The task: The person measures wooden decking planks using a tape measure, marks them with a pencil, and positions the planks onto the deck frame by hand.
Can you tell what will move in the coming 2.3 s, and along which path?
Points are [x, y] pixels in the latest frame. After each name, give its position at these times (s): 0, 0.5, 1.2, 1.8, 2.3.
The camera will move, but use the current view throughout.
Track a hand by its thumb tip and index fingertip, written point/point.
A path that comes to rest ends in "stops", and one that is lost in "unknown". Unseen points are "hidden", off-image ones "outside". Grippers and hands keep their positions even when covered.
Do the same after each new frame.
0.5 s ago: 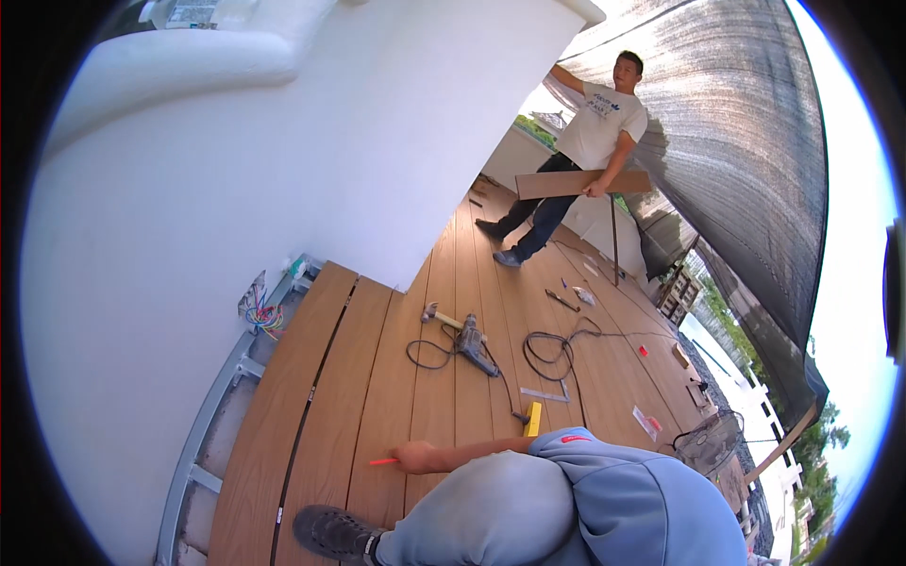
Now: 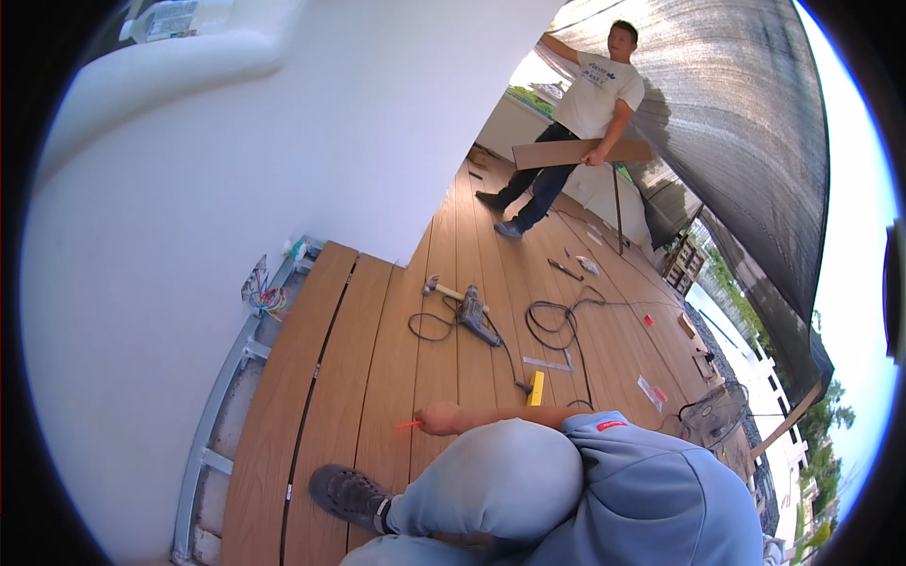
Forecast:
red pencil: [411, 424] [392, 323] [397, 424] [399, 369] [464, 264]
right hand: [423, 426]/[425, 423] [399, 338]/[411, 342] [419, 410]/[405, 406] [412, 366]/[386, 356] [435, 270]/[403, 265]

